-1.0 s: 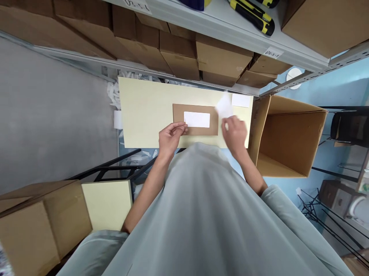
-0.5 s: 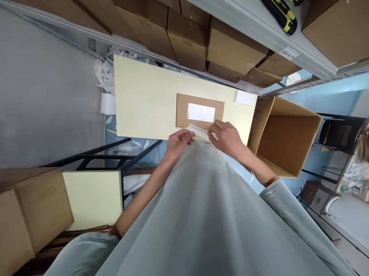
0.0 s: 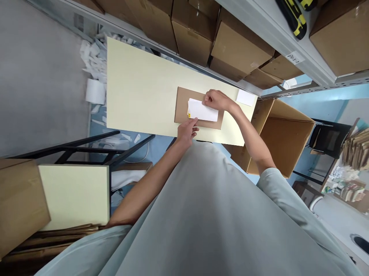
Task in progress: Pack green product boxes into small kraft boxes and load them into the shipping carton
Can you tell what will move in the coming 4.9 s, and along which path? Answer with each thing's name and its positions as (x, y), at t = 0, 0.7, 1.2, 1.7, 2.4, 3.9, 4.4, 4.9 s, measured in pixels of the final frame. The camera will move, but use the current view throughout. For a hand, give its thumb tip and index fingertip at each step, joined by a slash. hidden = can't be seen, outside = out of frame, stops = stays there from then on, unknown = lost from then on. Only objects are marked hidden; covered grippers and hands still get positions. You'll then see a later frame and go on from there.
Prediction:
sealed small kraft box: (199, 109) (199, 109) (199, 109) (199, 109) (199, 109) (199, 110) (203, 120) (200, 118)
left hand: (199, 117)/(195, 122) (197, 116)/(194, 118) (196, 115)/(194, 117) (194, 115)/(195, 119) (193, 114)/(193, 100) (181, 125)/(179, 110) (187, 112)/(185, 108) (186, 111)/(182, 109)

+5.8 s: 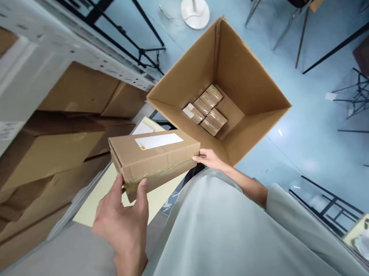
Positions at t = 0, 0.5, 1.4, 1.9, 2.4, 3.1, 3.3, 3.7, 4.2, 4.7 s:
sealed small kraft box: (155, 157) (226, 117) (210, 112) (197, 104) (207, 103) (220, 108) (220, 110) (221, 110) (221, 110) hidden
white label with yellow mark: (159, 141) (234, 113) hidden hidden hidden hidden hidden hidden hidden hidden
left hand: (141, 181)/(119, 172) (219, 124)/(216, 113) (203, 111)/(200, 105) (191, 106)/(186, 97) (200, 102)/(200, 97) (213, 115)/(213, 112) (215, 125)/(217, 121) (215, 129)/(215, 128) (204, 137)/(206, 132) (184, 268)/(189, 253)
right hand: (191, 159)/(190, 157) (237, 135)/(238, 134) unknown

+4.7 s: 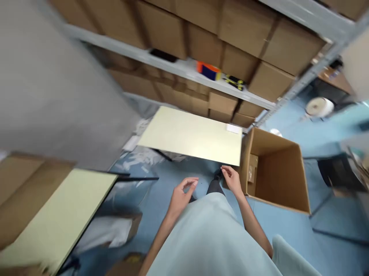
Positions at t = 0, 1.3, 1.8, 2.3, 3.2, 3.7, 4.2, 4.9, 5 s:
green product box with pink picture: hidden outside outside outside outside outside outside (127, 205) (147, 186)
left hand: (197, 182)/(197, 185) outside unknown
right hand: (223, 169)/(220, 168) outside outside outside outside outside outside (149, 207)/(148, 203) (166, 189)/(160, 194)

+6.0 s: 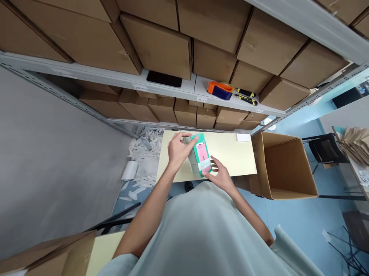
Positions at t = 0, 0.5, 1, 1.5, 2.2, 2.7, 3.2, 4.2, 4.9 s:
green product box with pink picture: (201, 154) (211, 142) (207, 140) (208, 144) (192, 147) (173, 156) (172, 156) (175, 159) (168, 161)
left hand: (196, 137)/(191, 137) (205, 153)/(200, 145) (209, 157)/(199, 151) (203, 162)/(200, 156) (189, 167)/(184, 159) (172, 175)/(171, 167) (168, 177)/(172, 166) (172, 178)/(169, 167) (168, 180)/(168, 169)
right hand: (199, 173)/(208, 155) (211, 156)/(209, 142) (209, 140)/(220, 122) (212, 131)/(212, 126) (190, 144)/(201, 126) (177, 156)/(192, 136) (173, 162)/(188, 139) (174, 161)/(185, 140) (170, 163)/(179, 143)

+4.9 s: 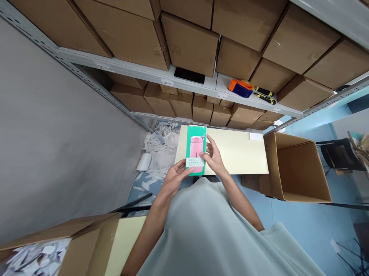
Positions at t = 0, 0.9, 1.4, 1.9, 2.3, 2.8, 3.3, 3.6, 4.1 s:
green product box with pink picture: (196, 150) (195, 146) (200, 143) (187, 161) (200, 136) (192, 142) (189, 138) stops
left hand: (196, 167)/(193, 159) (196, 163)/(186, 155) (178, 154)/(184, 157) (172, 142)/(186, 145) (191, 148)/(185, 137) (188, 147)/(183, 137) (190, 153)/(185, 148) (182, 153)/(179, 146) (151, 204)/(142, 194)
right hand: (198, 152)/(203, 135) (197, 147)/(211, 129) (203, 144)/(212, 131) (187, 184)/(187, 176) (213, 129)/(215, 131) (202, 139)/(202, 140) unknown

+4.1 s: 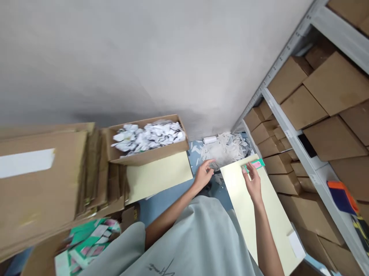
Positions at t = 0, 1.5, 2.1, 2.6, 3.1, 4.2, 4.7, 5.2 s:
foldable kraft box with white sticker: (37, 184) outside (56, 200) (224, 232) (277, 225) (290, 218) stops
left hand: (212, 171)/(216, 162) outside (31, 251)/(67, 224) (204, 216)/(203, 201) (254, 200)/(251, 190) unknown
right hand: (243, 170)/(246, 163) outside/(26, 272) (130, 259)/(156, 243) (261, 259)/(264, 243) (291, 262)/(287, 257) (276, 242)/(280, 237) (290, 239)/(286, 235) (282, 240)/(284, 232)

